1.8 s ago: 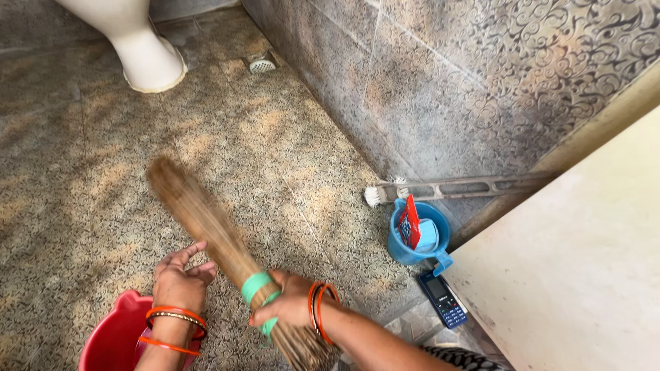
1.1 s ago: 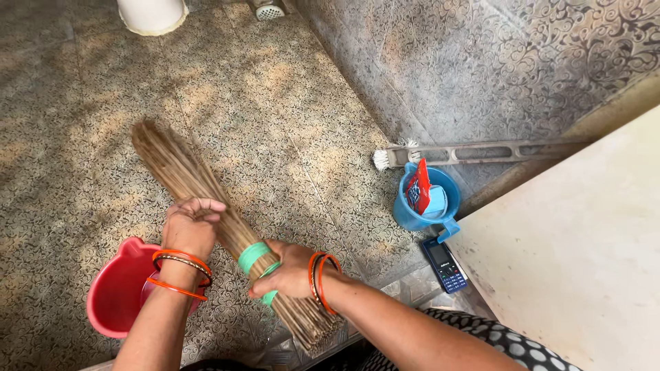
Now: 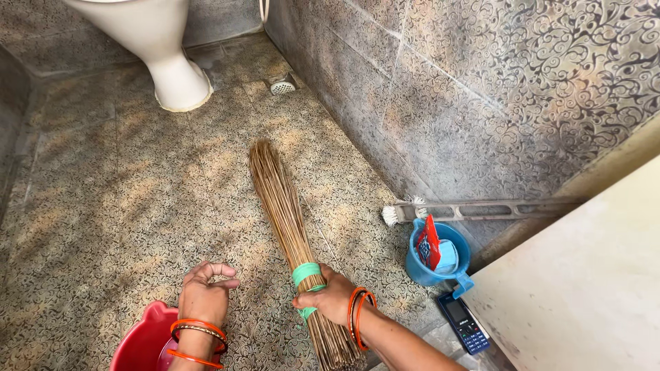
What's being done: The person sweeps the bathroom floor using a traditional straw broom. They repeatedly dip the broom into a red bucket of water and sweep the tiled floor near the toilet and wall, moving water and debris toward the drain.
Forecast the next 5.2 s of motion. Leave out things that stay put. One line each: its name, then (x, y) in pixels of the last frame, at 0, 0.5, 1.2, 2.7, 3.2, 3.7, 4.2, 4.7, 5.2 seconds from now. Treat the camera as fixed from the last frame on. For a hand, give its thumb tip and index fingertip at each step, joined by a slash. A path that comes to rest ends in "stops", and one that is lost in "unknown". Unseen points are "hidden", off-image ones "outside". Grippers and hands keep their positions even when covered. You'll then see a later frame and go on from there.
straw broom with green binding: (296, 247) (250, 280) (261, 283) (293, 267) (312, 254) (313, 248) (314, 246) (318, 246) (319, 238)
left hand: (218, 290)/(232, 274) (222, 288)/(235, 272) (242, 291)/(244, 268) (260, 274)/(265, 258) (262, 278)/(269, 263) (292, 280)/(291, 267) (287, 277)/(294, 266) stops
right hand: (294, 304)/(317, 267) (271, 353)/(289, 297) (281, 367)/(293, 314) (300, 348)/(316, 302) (315, 316)/(325, 281) (311, 311)/(323, 283) (306, 318)/(319, 300) (300, 302)/(302, 296) (317, 286)/(316, 287)

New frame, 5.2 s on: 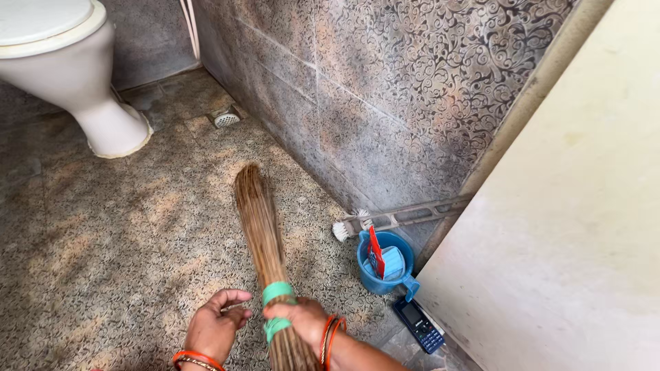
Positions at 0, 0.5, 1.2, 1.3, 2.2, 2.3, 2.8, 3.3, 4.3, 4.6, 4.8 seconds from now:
straw broom with green binding: (269, 264) (282, 261) (287, 252) (298, 246) (275, 257) (274, 255) (278, 256) (299, 238) (252, 249) (229, 251) (208, 261)
left hand: (240, 312)/(249, 298) (241, 303)/(248, 297) (245, 308)/(252, 299) (245, 307)/(253, 300) (245, 310)/(252, 302) (243, 309)/(251, 301) (245, 310)/(253, 301) (246, 311)/(252, 302) (252, 296)/(267, 293) (239, 301)/(217, 301) (233, 300)/(222, 292)
right hand: (271, 312)/(273, 314) (277, 293)/(279, 296) (286, 273)/(287, 269) (293, 264)/(293, 259) (275, 291)/(281, 274) (282, 280)/(279, 273) (283, 288)/(283, 284) (306, 254)/(301, 266) (261, 294)/(259, 272) (278, 276)/(275, 265) (283, 272)/(280, 260)

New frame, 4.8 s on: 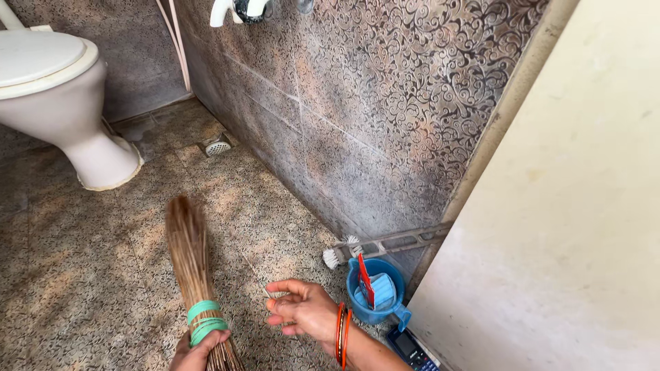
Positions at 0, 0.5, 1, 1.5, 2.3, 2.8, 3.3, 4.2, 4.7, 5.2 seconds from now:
straw broom with green binding: (198, 291) (241, 278) (243, 275) (242, 276) (242, 277) (239, 276) (247, 273) (219, 276) (221, 282) (228, 278)
left hand: (224, 331)/(212, 323) (245, 347)/(230, 314) (249, 348)/(225, 312) (245, 329)/(228, 303) (250, 344)/(221, 307) (241, 350)/(212, 308) (253, 344)/(220, 306) (232, 339)/(200, 317) (231, 336)/(202, 313) (230, 351)/(213, 324)
right hand: (269, 303)/(267, 290) (281, 299)/(273, 290) (274, 294)/(270, 284) (275, 297)/(270, 287) (281, 300)/(274, 293) (282, 303)/(276, 295) (284, 302)/(276, 294) (286, 304)/(278, 295) (283, 306)/(275, 298) (279, 310)/(272, 303)

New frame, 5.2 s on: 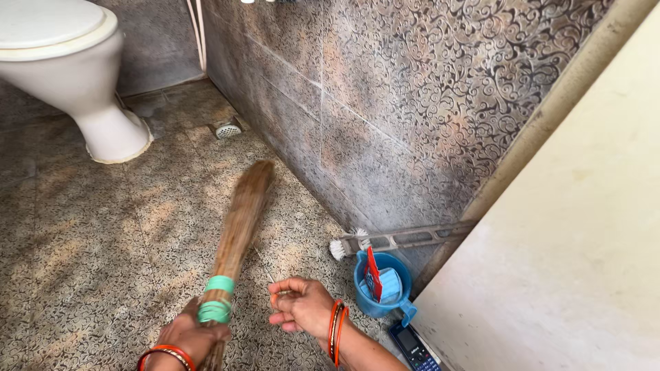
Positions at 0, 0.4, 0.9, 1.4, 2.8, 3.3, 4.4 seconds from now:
straw broom with green binding: (227, 264) (237, 264) (259, 262) (206, 284) (66, 290) (139, 268) (182, 239)
left hand: (226, 337)/(208, 309) (243, 328)/(214, 304) (255, 313)/(249, 301) (175, 356)/(163, 329) (15, 354)/(54, 332) (38, 365)/(59, 349) (56, 352)/(75, 335)
right hand: (279, 300)/(272, 291) (278, 308)/(270, 300) (248, 292)/(253, 311) (203, 359)/(221, 332) (103, 341)/(129, 315) (174, 298)/(186, 276) (181, 269)/(213, 266)

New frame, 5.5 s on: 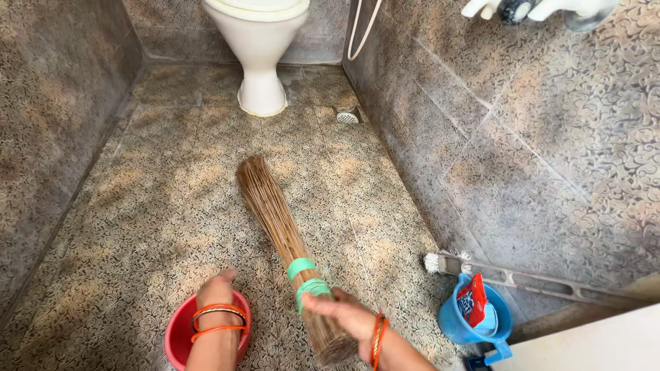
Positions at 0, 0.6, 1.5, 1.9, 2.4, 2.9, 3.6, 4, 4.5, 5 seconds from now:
straw broom with green binding: (293, 255) (271, 282) (256, 306) (201, 361) (200, 353) (248, 295) (300, 265) (274, 273) (329, 254) (294, 271)
red plastic mug: (196, 332) (205, 326) (201, 310) (175, 276) (185, 259) (201, 260) (215, 257) (217, 269) (222, 292) (221, 299)
left hand: (231, 270)/(231, 273) (227, 335)/(220, 335) (178, 265)/(172, 259) (129, 261)/(113, 258) (132, 251)/(128, 248) (166, 250)/(153, 246) (186, 249)/(175, 241) (197, 252)/(187, 247) (212, 279)/(203, 271) (240, 316)/(228, 304)
right hand: (306, 299)/(320, 301) (331, 354)/(327, 295) (343, 370)/(322, 315) outside/(299, 333) outside/(293, 336) (300, 369)/(305, 323) (327, 331)/(342, 291) (321, 348)/(329, 304) (338, 323)/(352, 299) (333, 349)/(345, 309)

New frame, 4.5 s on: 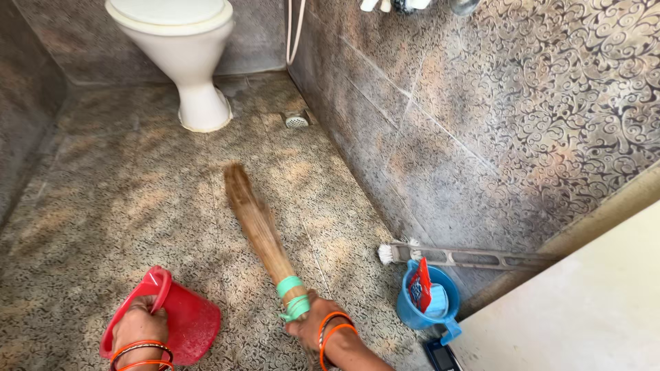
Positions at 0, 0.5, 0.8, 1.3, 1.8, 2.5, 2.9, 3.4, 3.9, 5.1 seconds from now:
straw broom with green binding: (275, 263) (237, 287) (258, 275) (230, 267) (239, 277) (247, 273) (290, 273) (263, 270) (263, 259) (254, 258)
red plastic mug: (170, 322) (173, 328) (175, 327) (188, 325) stops
left hand: (161, 309)/(152, 302) (201, 341)/(186, 331) (211, 348)/(200, 331) (233, 287)/(239, 295) (275, 321)/(260, 315) (275, 325)/(231, 306) (288, 343)/(261, 302) (289, 328)/(249, 305) (273, 303)/(248, 286) (272, 296)/(252, 278)
right hand: (289, 331)/(305, 304) (284, 360)/(297, 316) (281, 347)/(306, 315) (248, 321)/(262, 301) (276, 284)/(277, 270) (310, 276)/(305, 265) (300, 280)/(297, 272) (297, 291)/(293, 285) (300, 294)/(294, 293) (297, 294)/(300, 289)

